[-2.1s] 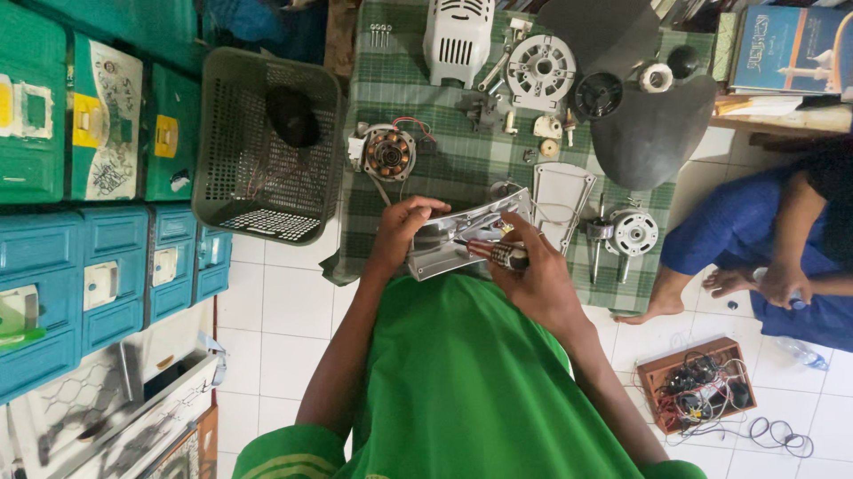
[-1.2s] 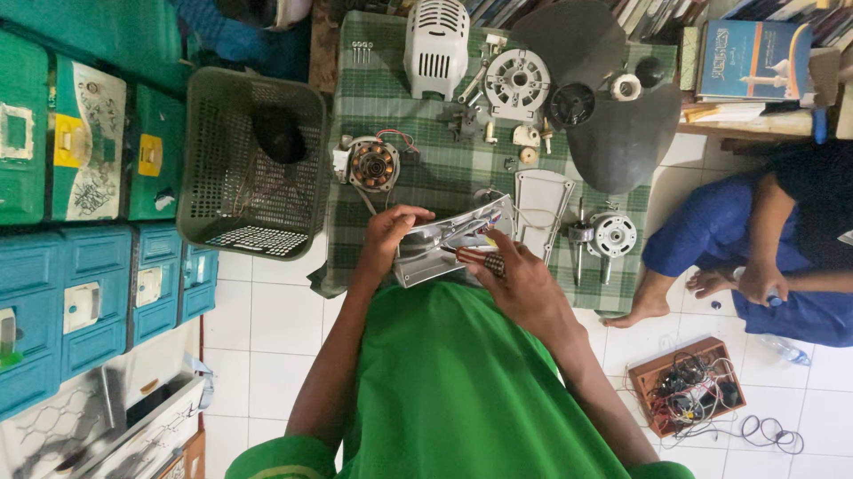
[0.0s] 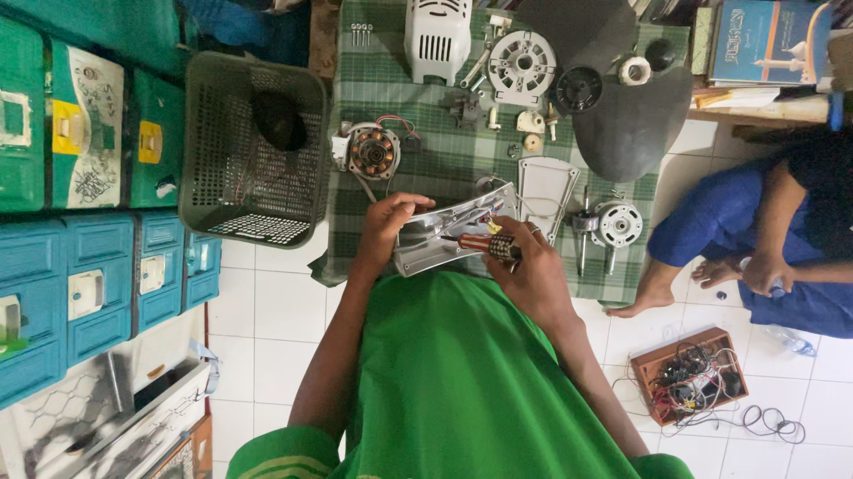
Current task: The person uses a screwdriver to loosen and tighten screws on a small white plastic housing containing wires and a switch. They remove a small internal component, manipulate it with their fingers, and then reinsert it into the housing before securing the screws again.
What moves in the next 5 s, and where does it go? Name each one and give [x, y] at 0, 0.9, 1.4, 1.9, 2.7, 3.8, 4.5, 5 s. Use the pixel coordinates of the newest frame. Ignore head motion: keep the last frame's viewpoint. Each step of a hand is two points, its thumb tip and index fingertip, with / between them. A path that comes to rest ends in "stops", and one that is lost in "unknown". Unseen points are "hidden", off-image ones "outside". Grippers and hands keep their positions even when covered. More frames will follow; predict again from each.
red patterned-handle screwdriver: [480, 243] [481, 244] [495, 249] [568, 233] [539, 228] [533, 232] stops
right hand: [486, 258]/[496, 218] [487, 255]/[493, 227] [506, 260]/[515, 240] [582, 251]/[591, 247] [524, 248]/[551, 221] [445, 241]/[448, 236] [612, 208]/[614, 204] [601, 198]/[603, 185]

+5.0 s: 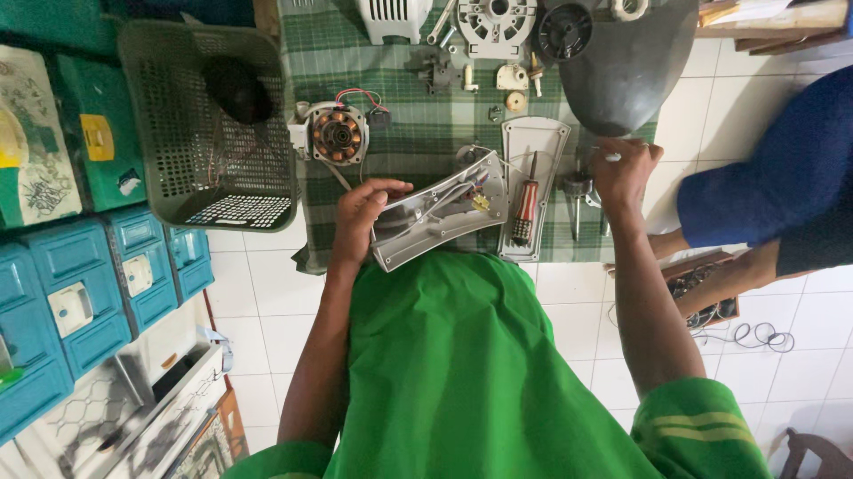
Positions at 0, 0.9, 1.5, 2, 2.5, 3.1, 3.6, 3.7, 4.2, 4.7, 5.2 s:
white plastic housing with wires: [440, 212] [444, 206] [444, 211] [442, 211] [440, 211] [441, 213] [439, 213] [440, 214] [440, 214] [439, 217] [428, 226]
red patterned-handle screwdriver: [528, 200] [528, 200] [527, 200] [505, 230] [458, 241] [461, 239] [462, 241] [462, 244] [463, 237] [460, 233] [466, 237]
left hand: [383, 196]/[401, 189] [382, 189]/[400, 182] [383, 191]/[401, 184] [383, 192]/[401, 185] [385, 193]/[402, 186] [384, 195]/[401, 187] [385, 197]/[402, 187] [384, 197]/[402, 187] [385, 195]/[403, 188] [388, 198]/[405, 190] [397, 218]/[407, 208]
right hand: [599, 155]/[600, 141] [572, 220]/[574, 212] [515, 220]/[533, 213] [516, 256]/[517, 240] [464, 256]/[467, 240] [468, 253]/[472, 239] [466, 255]/[471, 237] [465, 256]/[469, 238] [466, 249]/[470, 234] [462, 241]/[466, 231] [465, 228]/[459, 248]

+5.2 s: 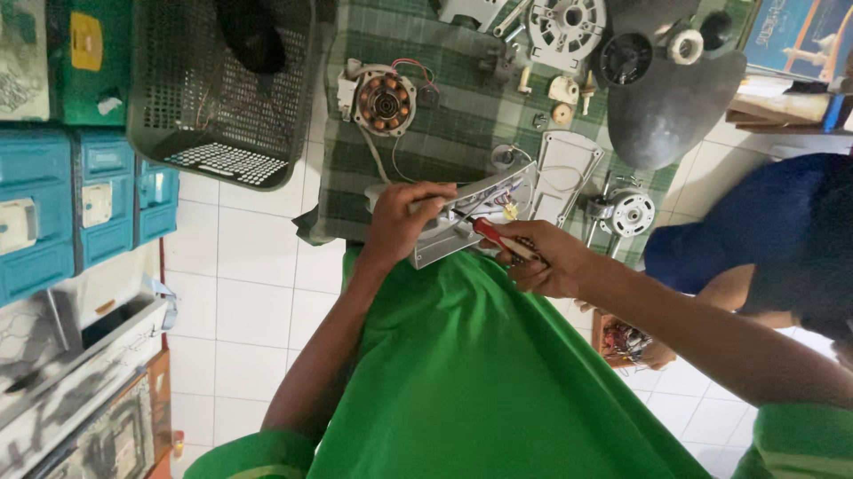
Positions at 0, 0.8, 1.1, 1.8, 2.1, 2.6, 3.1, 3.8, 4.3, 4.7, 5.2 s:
red patterned-handle screwdriver: [494, 236] [483, 237] [500, 237] [494, 230] [512, 233] [510, 228] [515, 227] [505, 230] stops
left hand: [442, 201]/[452, 194] [443, 215]/[453, 205] [416, 186]/[450, 203] [406, 179]/[446, 199] [416, 177]/[447, 195] [422, 176]/[447, 191] [426, 179]/[454, 189] [432, 179]/[455, 186] [442, 197]/[457, 186] stops
right hand: [502, 227]/[490, 245] [496, 245]/[491, 238] [512, 232]/[500, 237] [503, 230]/[504, 218] [512, 238]/[518, 219] [503, 235]/[518, 225] [516, 244]/[526, 206] [505, 250]/[513, 216] [499, 231]/[515, 200] [513, 243]/[504, 211] [505, 239]/[519, 200]

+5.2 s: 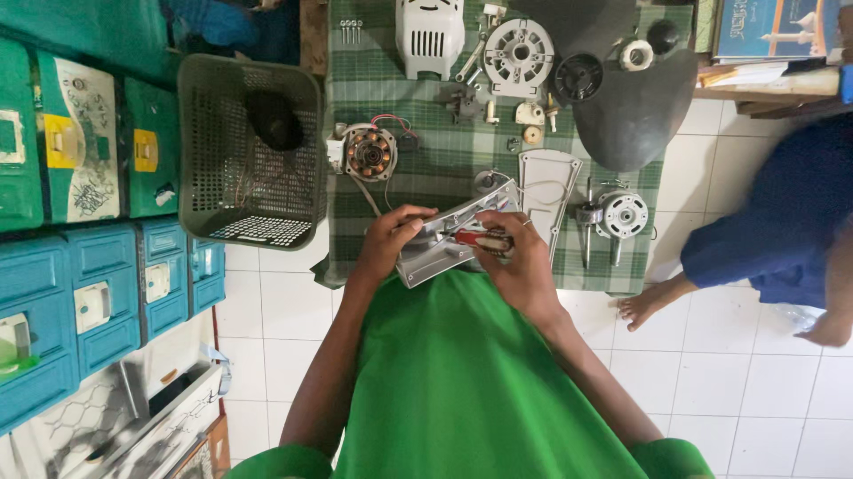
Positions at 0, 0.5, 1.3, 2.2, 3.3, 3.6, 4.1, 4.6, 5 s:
red patterned-handle screwdriver: [475, 239] [475, 237] [473, 239] [476, 237] [478, 240] [480, 237] [479, 243] [480, 252] [479, 257]
left hand: [420, 224]/[432, 214] [421, 223]/[434, 214] [420, 223]/[432, 212] [419, 223]/[432, 214] [421, 221]/[434, 213] [419, 222]/[433, 213] [419, 221]/[432, 212] [435, 266]/[418, 211] [436, 263]/[431, 214]
right hand: [477, 251]/[481, 214] [468, 242]/[482, 221] [469, 248]/[477, 211] [479, 252]/[489, 224] [470, 250]/[488, 219] [483, 249]/[495, 213] [469, 251]/[489, 208] [481, 263]/[496, 227] [475, 270]/[489, 240]

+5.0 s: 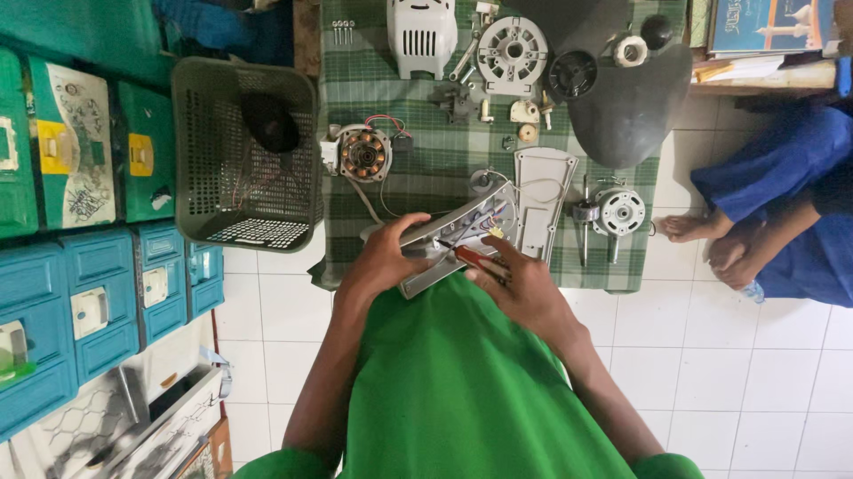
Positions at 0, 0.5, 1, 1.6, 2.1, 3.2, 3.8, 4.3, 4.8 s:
red patterned-handle screwdriver: [476, 259] [479, 253] [481, 251] [480, 249] [478, 249] [480, 251] [480, 249] [475, 257] [536, 259]
left hand: [432, 265]/[428, 217] [429, 265]/[430, 220] [429, 265]/[430, 221] [430, 262]/[432, 219] [430, 262]/[434, 221] [415, 256]/[436, 218] stops
right hand: [472, 272]/[485, 242] [479, 273]/[477, 239] [479, 262]/[493, 229] [488, 255]/[500, 234] [476, 263]/[489, 225] [486, 266]/[492, 234] [481, 264]/[494, 228] [477, 273]/[480, 245] [539, 273]/[554, 250]

